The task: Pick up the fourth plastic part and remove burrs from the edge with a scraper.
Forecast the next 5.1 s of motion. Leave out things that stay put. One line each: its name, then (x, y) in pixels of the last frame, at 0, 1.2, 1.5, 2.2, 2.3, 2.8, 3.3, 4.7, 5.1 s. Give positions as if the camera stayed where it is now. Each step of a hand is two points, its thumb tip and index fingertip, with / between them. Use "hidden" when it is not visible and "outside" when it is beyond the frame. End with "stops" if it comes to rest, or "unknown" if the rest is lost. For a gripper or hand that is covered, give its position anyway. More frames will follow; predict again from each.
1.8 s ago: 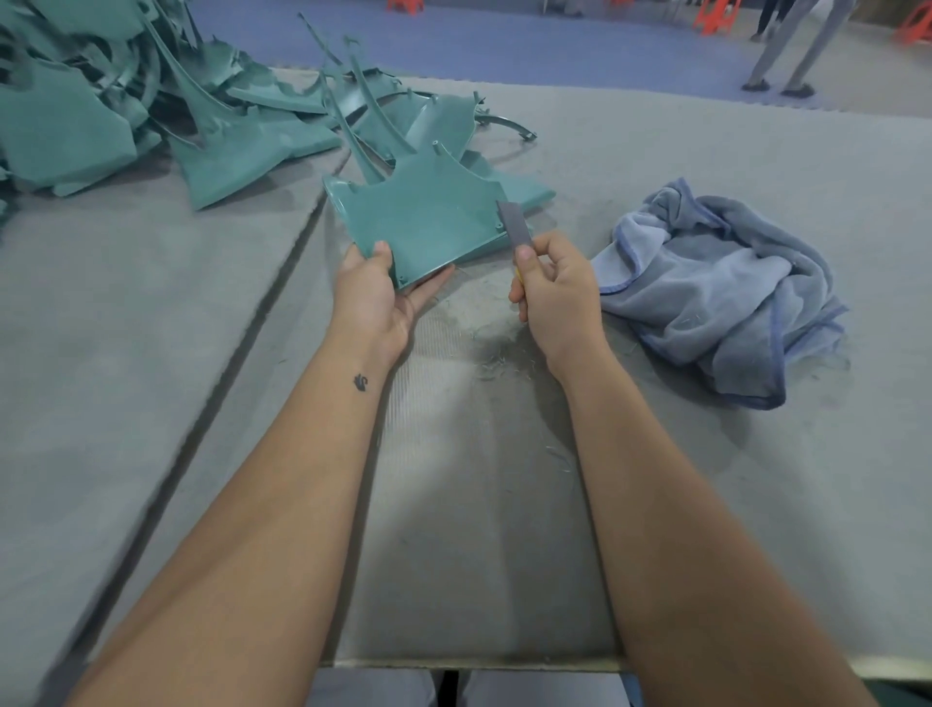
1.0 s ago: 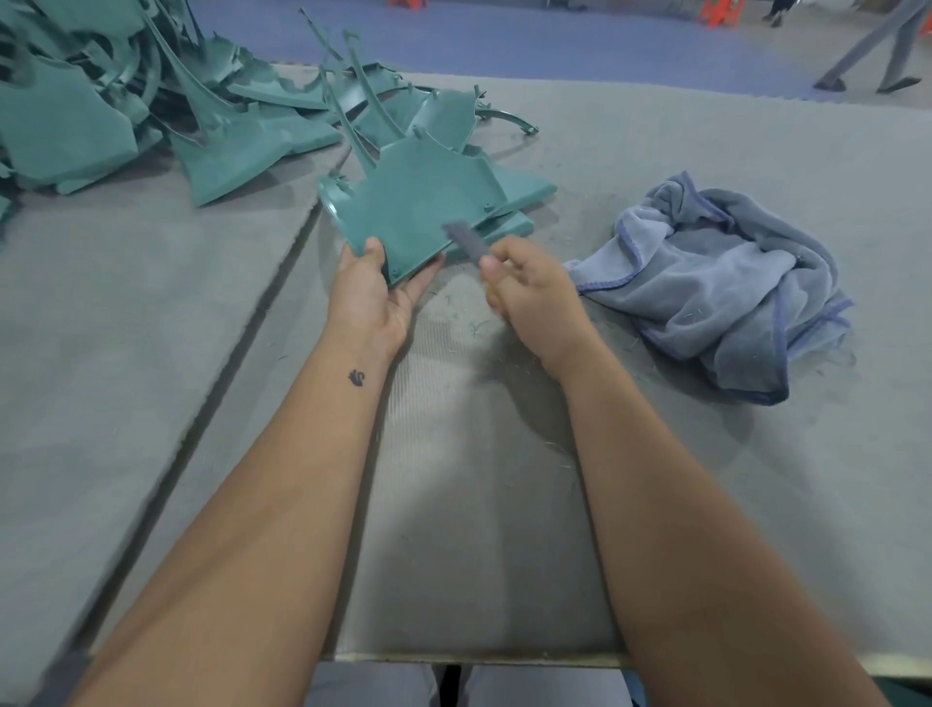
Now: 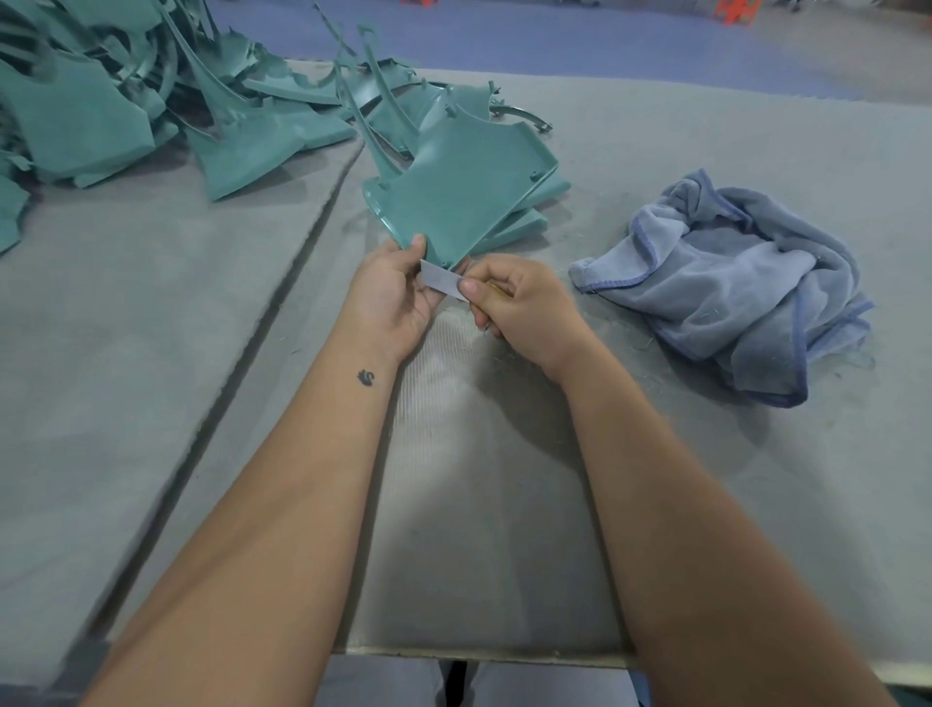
teal plastic part with curved arm: (460, 185) (457, 195) (452, 198) (438, 187) (441, 187) (451, 193) stops
yellow-handled scraper knife: (466, 290) (522, 241) (568, 231) (546, 233) (546, 233) (537, 223) (525, 235) (520, 242) (518, 244)
left hand: (422, 240)/(442, 222) (423, 247)/(431, 230) (417, 246)/(423, 221) (412, 238)/(419, 216) (413, 235)/(422, 215) stops
right hand: (465, 285)/(466, 305) (528, 240)/(520, 254) (573, 219)/(563, 233) (568, 210)/(513, 226) (549, 204)/(505, 221) (536, 227)/(525, 212) (522, 235)/(510, 227) (524, 246)/(511, 239) (516, 250)/(503, 246)

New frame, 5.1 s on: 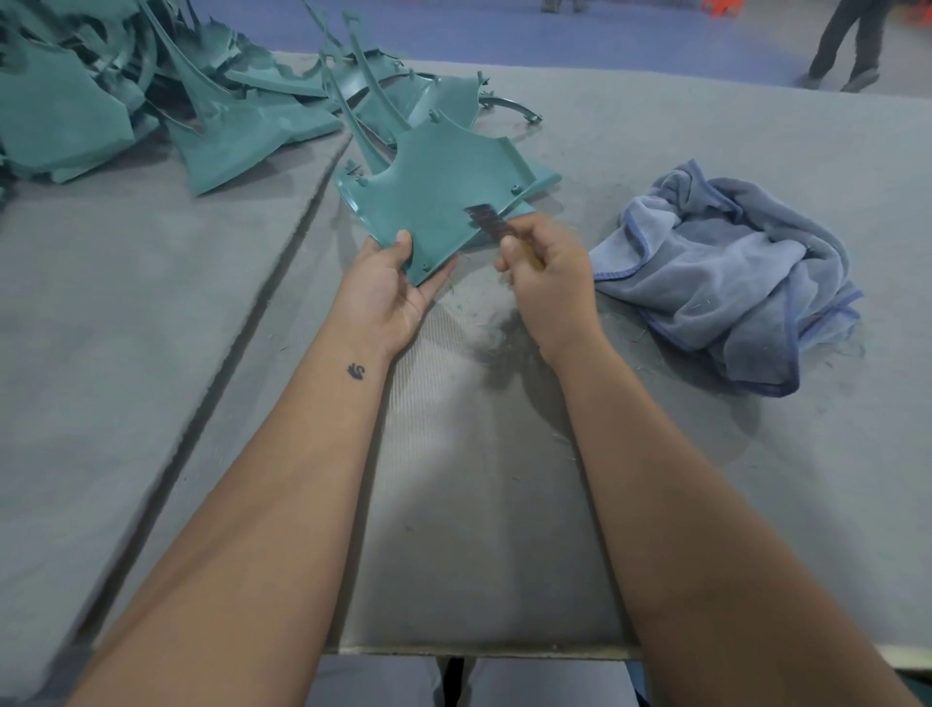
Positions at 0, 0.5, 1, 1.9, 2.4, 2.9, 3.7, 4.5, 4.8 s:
teal plastic part with curved arm: (434, 191) (431, 184) (432, 168) (429, 197) (434, 195) (433, 195) (439, 197) (455, 227) (456, 222)
yellow-handled scraper knife: (508, 238) (530, 239) (480, 261) (517, 238) (493, 250) (482, 265) (543, 226) (615, 239) (572, 225)
left hand: (410, 237)/(416, 213) (436, 243)/(411, 201) (453, 239)/(442, 205) (439, 257)/(435, 214) (435, 256)/(435, 218) (431, 255)/(429, 215) (436, 260)/(429, 216) (416, 225)/(424, 215) (419, 222)/(428, 199)
right hand: (506, 244)/(494, 240) (539, 211)/(497, 243) (484, 255)/(478, 274) (516, 235)/(511, 251) (495, 249)/(486, 260) (486, 258)/(477, 268) (539, 222)/(528, 230) (572, 211)/(592, 238) (528, 205)/(521, 235)

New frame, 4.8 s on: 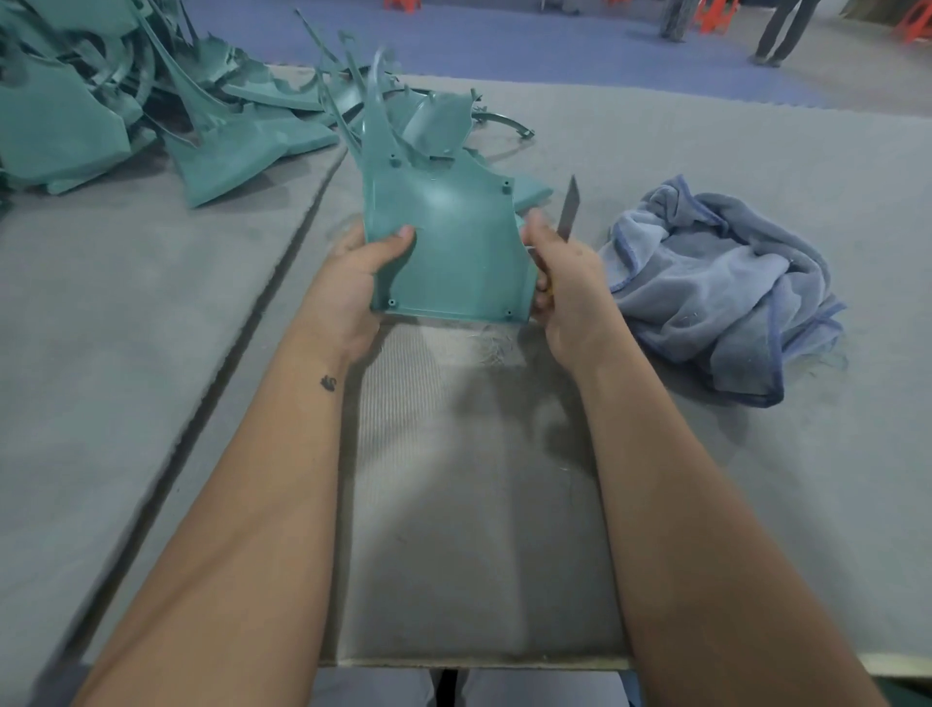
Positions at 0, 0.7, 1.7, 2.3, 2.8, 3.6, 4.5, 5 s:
teal plastic part with curved arm: (449, 236) (478, 208) (367, 168) (461, 172) (464, 187) (531, 199) (548, 201) (547, 204)
yellow-handled scraper knife: (562, 239) (549, 240) (545, 243) (490, 264) (494, 263) (483, 247) (465, 278) (468, 273)
left hand: (413, 235)/(422, 213) (417, 236)/(427, 227) (237, 225)/(284, 212) (448, 253)/(468, 273) (453, 258)/(458, 256) (452, 282)/(482, 275) (472, 281)/(493, 261) (480, 270)/(496, 256)
right hand: (519, 220)/(512, 248) (510, 224)/(508, 225) (563, 240)/(544, 222) (466, 259)/(454, 273) (473, 257)/(473, 290) (490, 243)/(492, 276) (469, 264)/(479, 304) (473, 261)/(478, 301)

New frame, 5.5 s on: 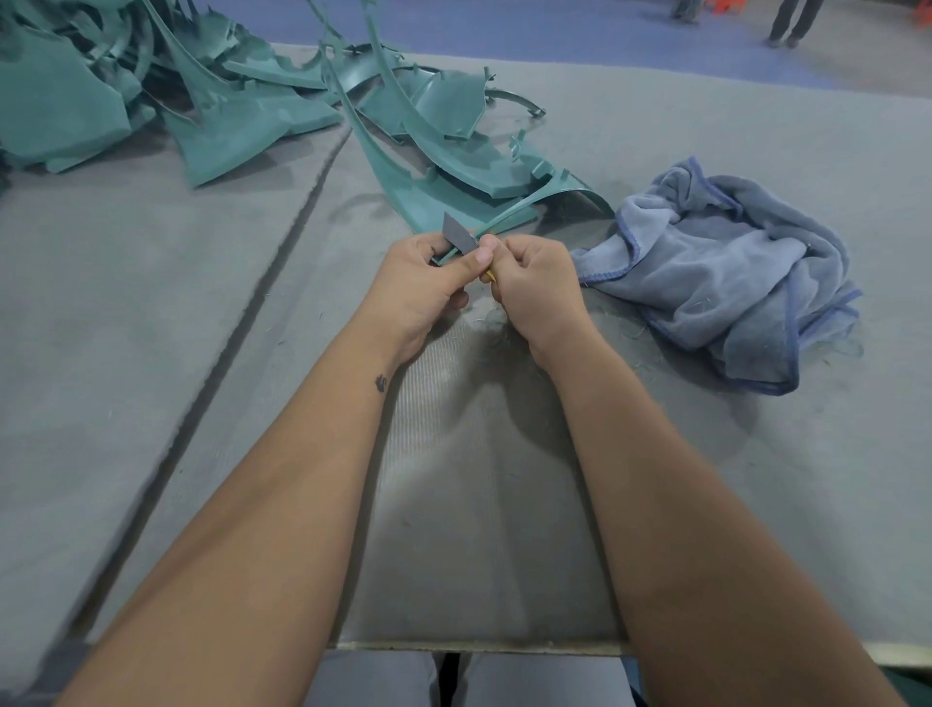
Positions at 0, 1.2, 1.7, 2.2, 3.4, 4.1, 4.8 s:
teal plastic part with curved arm: (558, 187) (533, 159) (541, 173) (540, 178) (513, 182) (548, 214) (553, 214)
yellow-handled scraper knife: (478, 257) (480, 254) (468, 252) (481, 241) (479, 237) (472, 238) (474, 224)
left hand: (489, 250)/(495, 247) (462, 258)/(457, 255) (483, 250)/(481, 265) (500, 236)/(480, 277) (449, 243)/(465, 185) (452, 244)/(472, 266) (491, 218)/(492, 254)
right hand: (487, 237)/(491, 280) (485, 242)/(483, 272) (475, 247)/(482, 282) (490, 236)/(493, 274) (483, 232)/(475, 258) (477, 233)/(468, 263) (486, 230)/(485, 262)

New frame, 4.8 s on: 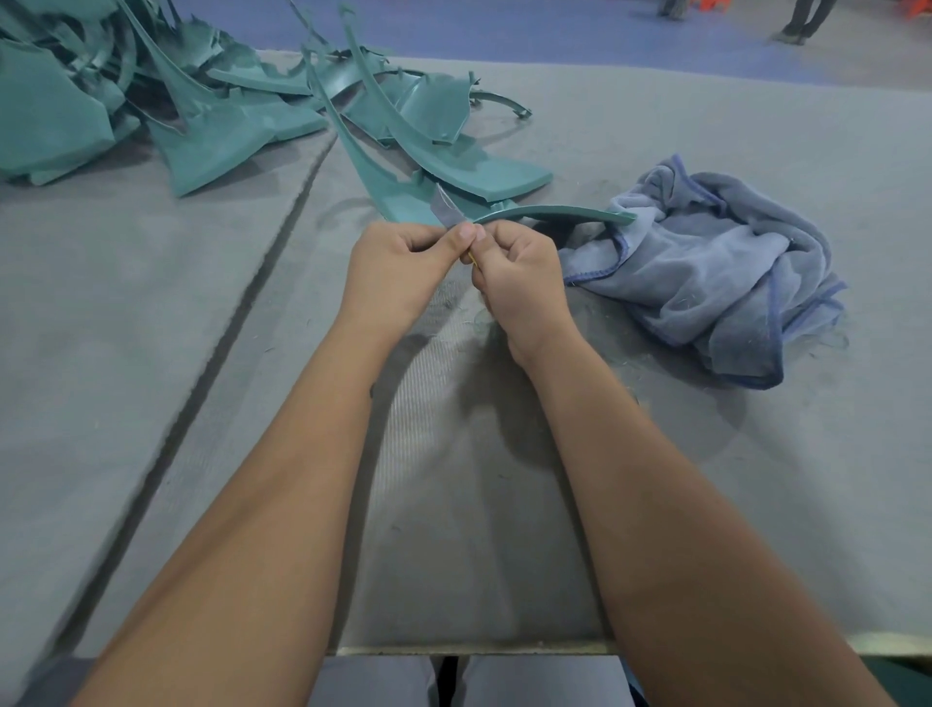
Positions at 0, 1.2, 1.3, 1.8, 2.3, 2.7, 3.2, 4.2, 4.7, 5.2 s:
teal plastic part with curved arm: (536, 214) (488, 201) (484, 204) (503, 210) (477, 199) (474, 187) (479, 201) stops
yellow-handled scraper knife: (459, 226) (529, 220) (522, 226) (493, 238) (548, 226) (568, 219) (574, 239) (567, 243) stops
left hand: (475, 219)/(477, 255) (426, 211)/(425, 238) (418, 216)/(418, 233) (457, 226)/(440, 257) (428, 214)/(417, 248) (425, 208)/(427, 174) (435, 219)/(429, 190) (439, 223)/(430, 230) (435, 220)/(425, 238) (435, 222)/(422, 244)
right hand: (471, 232)/(470, 264) (536, 216)/(520, 241) (528, 217)/(506, 244) (499, 226)/(491, 261) (556, 219)/(540, 239) (550, 217)/(544, 219) (580, 240)/(564, 250) unknown

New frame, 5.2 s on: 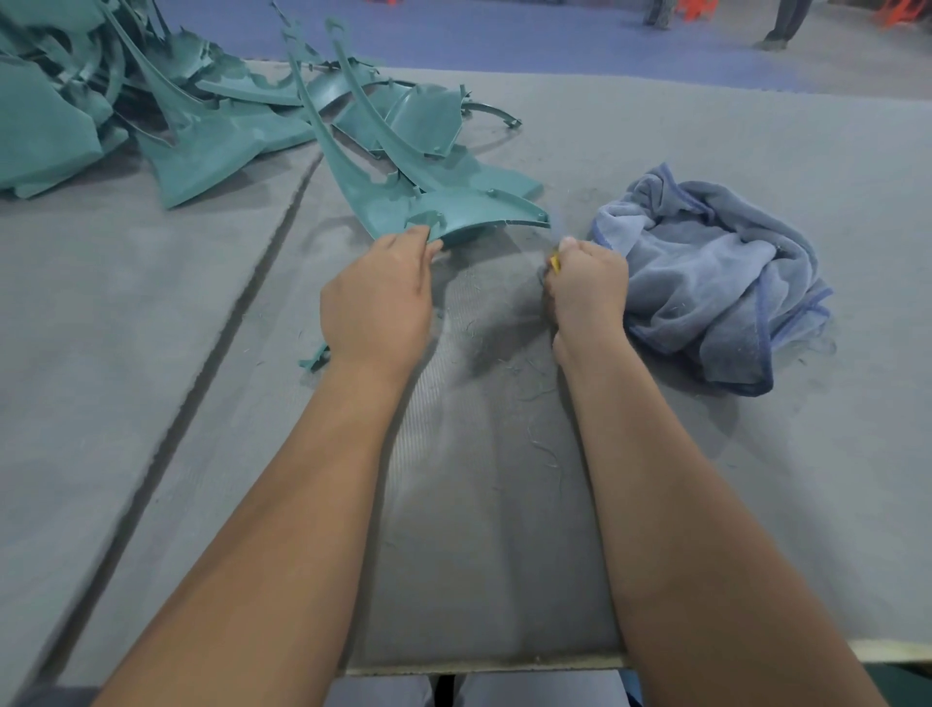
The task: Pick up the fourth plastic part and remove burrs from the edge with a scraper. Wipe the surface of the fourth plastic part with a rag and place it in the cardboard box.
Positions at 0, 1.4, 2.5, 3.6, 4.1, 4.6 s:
teal plastic part with curved arm: (465, 213) (442, 225) (454, 223) (462, 219) (436, 180) (388, 122)
yellow-handled scraper knife: (556, 254) (547, 247) (516, 253) (464, 260) (550, 240) (522, 283)
left hand: (424, 233)/(413, 255) (412, 265)/(397, 241) (437, 244)/(400, 263) (433, 243)/(406, 252) (406, 218)/(388, 217) (372, 146)/(380, 144)
right hand: (558, 253)/(558, 266) (555, 239)/(543, 260) (533, 250)/(528, 284) (483, 251)/(493, 290) (567, 233)/(567, 274) (550, 249)/(563, 183)

